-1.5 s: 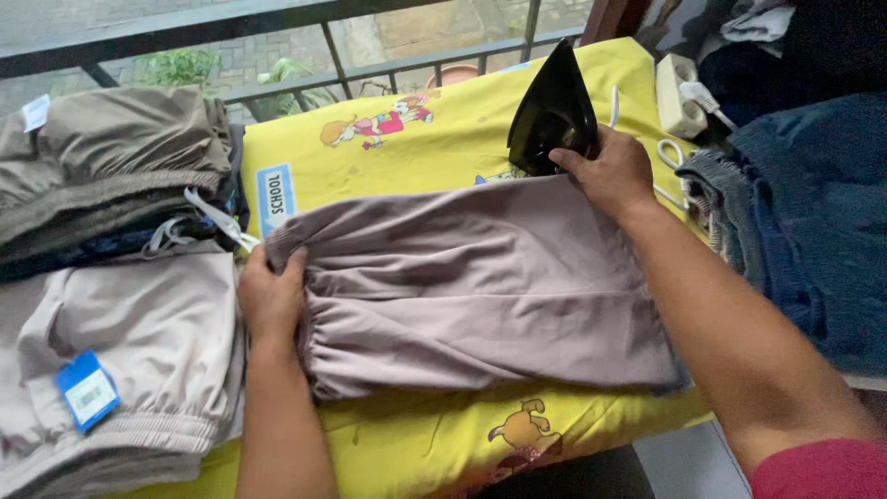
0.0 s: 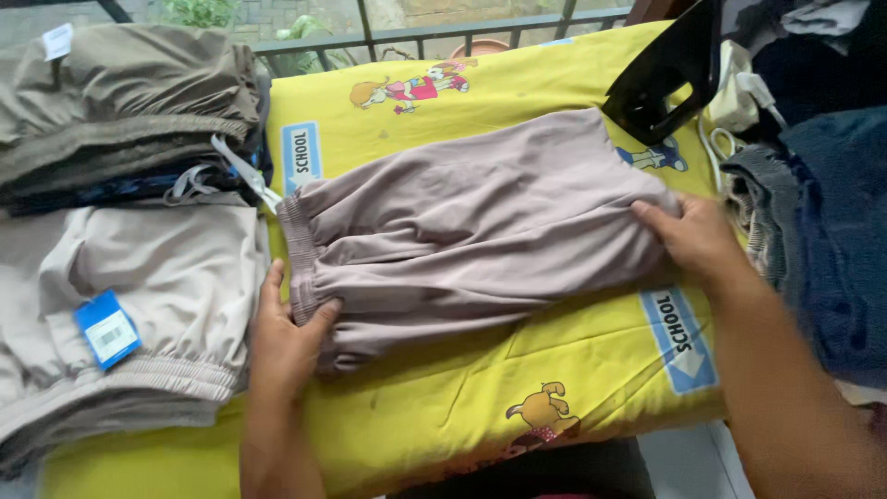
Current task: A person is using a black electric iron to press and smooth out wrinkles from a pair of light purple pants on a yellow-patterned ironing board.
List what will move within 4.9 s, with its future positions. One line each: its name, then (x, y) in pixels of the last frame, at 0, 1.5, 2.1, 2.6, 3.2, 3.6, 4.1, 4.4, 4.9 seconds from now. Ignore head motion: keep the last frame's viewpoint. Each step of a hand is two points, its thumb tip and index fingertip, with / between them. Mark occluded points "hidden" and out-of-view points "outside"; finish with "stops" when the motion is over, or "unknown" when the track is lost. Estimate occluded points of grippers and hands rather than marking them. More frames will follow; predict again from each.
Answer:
black electric iron: (665, 80) (665, 80) (665, 80) (665, 80) (670, 64) (560, 249) (611, 238) (608, 236) (590, 268)
light purple pants: (471, 243) (492, 240) (472, 244) (457, 255) stops
left hand: (336, 303)/(280, 260) (320, 201)/(314, 202) (441, 330)/(408, 265) (545, 310)/(531, 249) (527, 270)/(504, 225) (531, 319)/(476, 235) (525, 318)/(473, 235) stops
right hand: (633, 209)/(640, 207) (632, 86)/(635, 87) (562, 246)/(587, 198) (612, 190)/(637, 169) (688, 62)/(707, 50) (546, 211)/(546, 185) (611, 201)/(627, 180) (606, 193)/(630, 178) (576, 213)/(591, 201)

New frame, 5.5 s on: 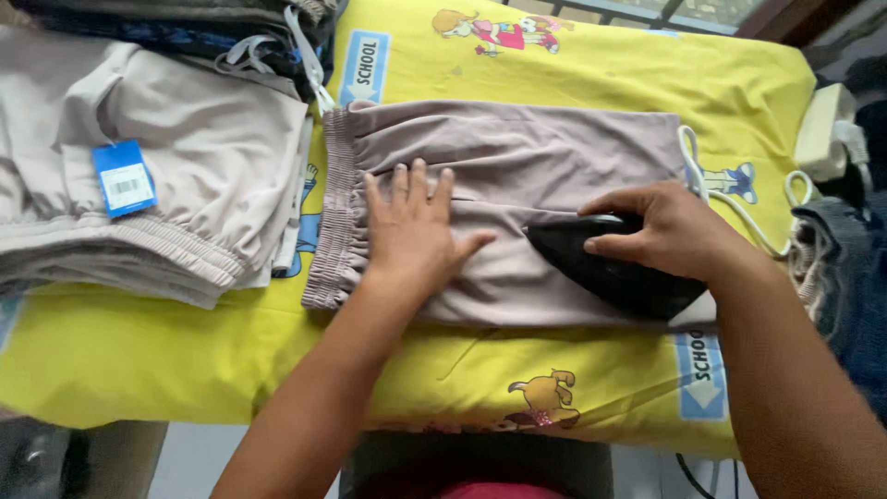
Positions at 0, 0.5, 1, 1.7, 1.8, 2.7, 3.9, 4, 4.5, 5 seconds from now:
black electric iron: (617, 268) (604, 225) (601, 219) (578, 208) (555, 207) (310, 217) (193, 249) (239, 271) (235, 240) (535, 265)
left hand: (497, 231)/(446, 167) (468, 235)/(440, 181) (358, 178)/(331, 163) (385, 188)/(337, 125) (434, 219)/(396, 155) (396, 287)/(361, 218) (316, 281)/(300, 209) (312, 282)/(293, 205) (291, 287)/(255, 215) (534, 285)/(526, 226)
right hand: (592, 248)/(582, 219) (575, 252)/(561, 223) (556, 244)/(545, 213) (535, 232)/(528, 202) (520, 231)/(516, 200) (455, 265)/(459, 232) (417, 273)/(428, 234) (449, 291)/(456, 248) (331, 270)/(359, 252) (530, 275)/(530, 231)

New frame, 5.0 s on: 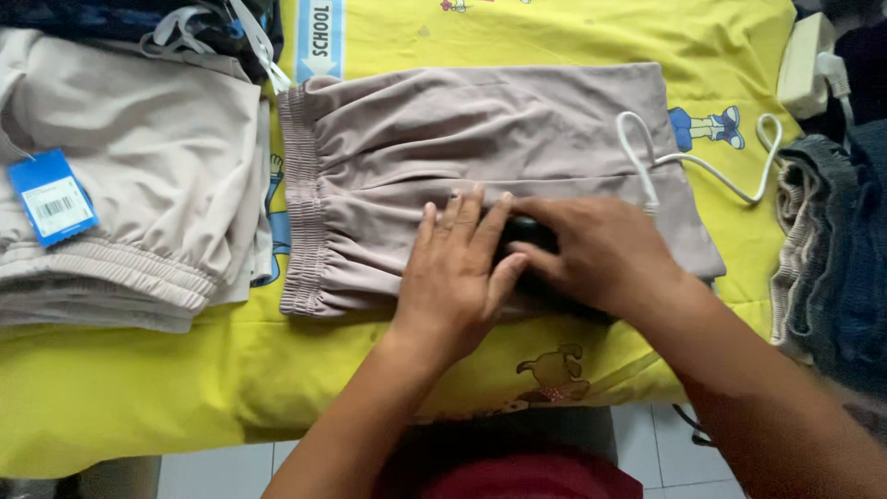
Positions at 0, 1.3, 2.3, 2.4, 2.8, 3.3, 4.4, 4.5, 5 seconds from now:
black electric iron: (547, 263) (646, 96) (519, 114) (514, 112) (401, 126) (349, 146) (508, 113) (561, 109) (645, 166)
left hand: (523, 261)/(508, 199) (565, 272)/(540, 173) (569, 287)/(553, 211) (555, 255)/(558, 215) (555, 267)/(559, 225) (561, 266)/(562, 225) (559, 297)/(553, 213) (558, 291)/(552, 219) (562, 303)/(556, 296)
right hand: (518, 250)/(512, 203) (617, 56)/(662, 55) (493, 96)/(507, 67) (506, 102)/(508, 60) (388, 134)/(386, 86) (347, 162)/(329, 109) (477, 112)/(479, 75) (530, 94)/(538, 62) (627, 120)/(662, 96)

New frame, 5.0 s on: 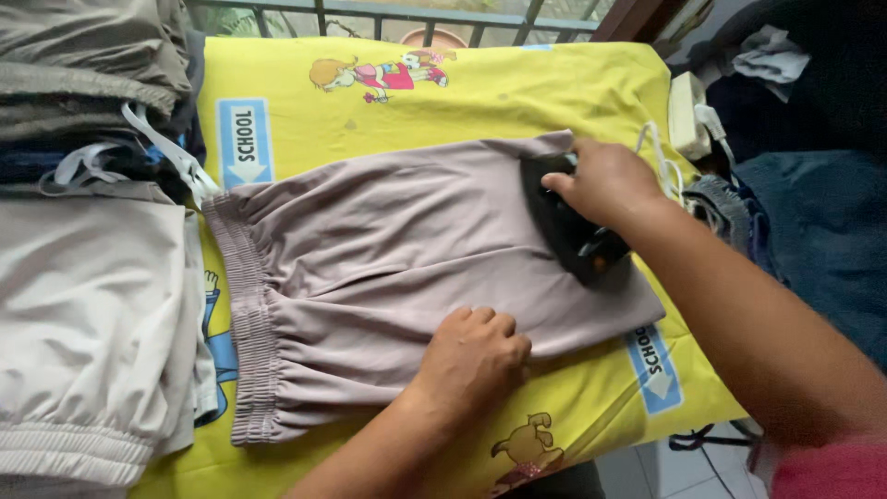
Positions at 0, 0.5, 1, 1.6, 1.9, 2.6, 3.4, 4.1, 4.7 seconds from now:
black electric iron: (571, 218) (651, 244) (660, 302) (576, 247) (536, 308) (446, 337) (354, 390) (528, 315) (557, 217)
light purple pants: (430, 277) (421, 280) (413, 279) (422, 271) (428, 262) (447, 260) (451, 264) (434, 272) (434, 272)
left hand: (521, 365)/(514, 359) (511, 324)/(512, 319) (391, 228)/(391, 226) (410, 373)/(430, 336) (357, 396)/(375, 358) (270, 410)/(285, 394) (161, 407)/(203, 361) (507, 382)/(478, 308) (504, 399)/(481, 323)
right hand: (546, 180)/(572, 154) (639, 205)/(663, 195) (628, 278)/(642, 244) (539, 238)/(540, 195) (531, 322)/(506, 280) (437, 345)/(416, 310) (354, 407)/(339, 370) (499, 317)/(491, 272) (541, 174)/(560, 165)

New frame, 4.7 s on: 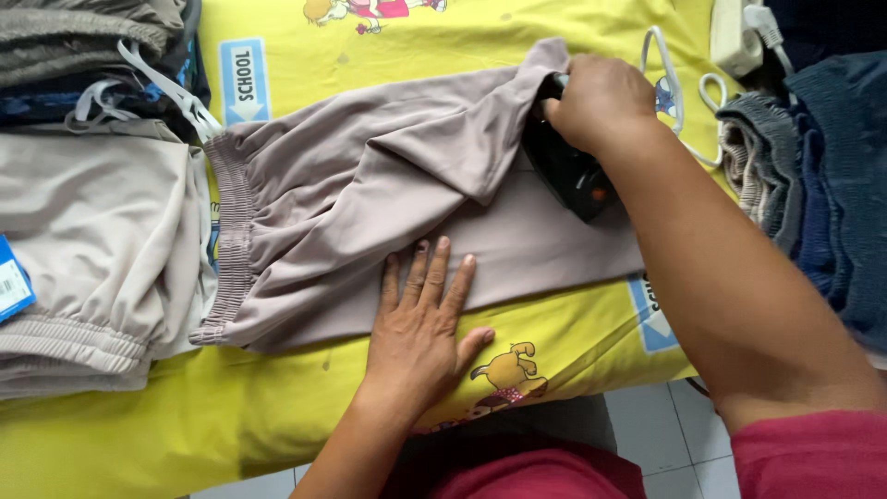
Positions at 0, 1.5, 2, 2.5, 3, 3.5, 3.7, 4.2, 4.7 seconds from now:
black electric iron: (568, 152) (575, 146) (533, 168) (467, 139) (450, 148) (323, 129) (333, 123) (593, 103) (623, 161)
light purple pants: (423, 208) (446, 210) (443, 207) (419, 215) (398, 216) (382, 221) (389, 219) (410, 222) (410, 222)
left hand: (494, 334)/(471, 258) (444, 135)/(409, 96) (380, 189)/(363, 138) (401, 171)/(391, 136) (308, 178)/(285, 144) (304, 179)/(276, 142) (307, 179)/(278, 143) (313, 185)/(290, 151) (306, 186)/(289, 151)
right hand: (549, 103)/(574, 93) (547, 98)/(583, 91) (504, 164)/(506, 127) (431, 135)/(434, 103) (433, 153)/(430, 120) (304, 131)/(310, 94) (309, 129)/(311, 95) (564, 80)/(594, 65) (596, 118)/(642, 111)

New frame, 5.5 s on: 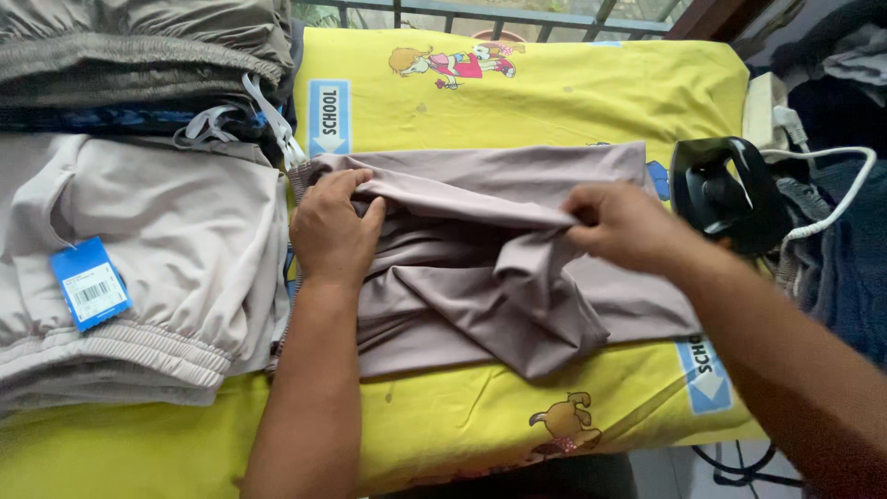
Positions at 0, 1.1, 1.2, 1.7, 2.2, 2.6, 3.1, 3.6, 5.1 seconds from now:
black electric iron: (728, 194) (728, 194) (728, 194) (728, 194) (728, 194) (728, 194) (728, 194) (728, 194) (745, 190)
light purple pants: (485, 256) (508, 256) (513, 255) (500, 254) (508, 255) (519, 249) (502, 247) (586, 77) (516, 249)
left hand: (377, 205)/(372, 175) (678, 298)/(681, 286) (694, 307)/(704, 293) (602, 366)/(588, 290) (552, 338)/(526, 259) (390, 180)/(391, 142) (305, 151)/(321, 139) (287, 58)/(307, 34) (589, 350)/(580, 274)
right hand: (561, 238)/(555, 227) (636, 131)/(638, 124) (630, 122)/(636, 116) (569, 199)/(587, 160) (565, 193)/(590, 149) (605, 163)/(599, 129) (639, 145)/(635, 141) (823, 72)/(815, 56) (734, 154)/(753, 164)

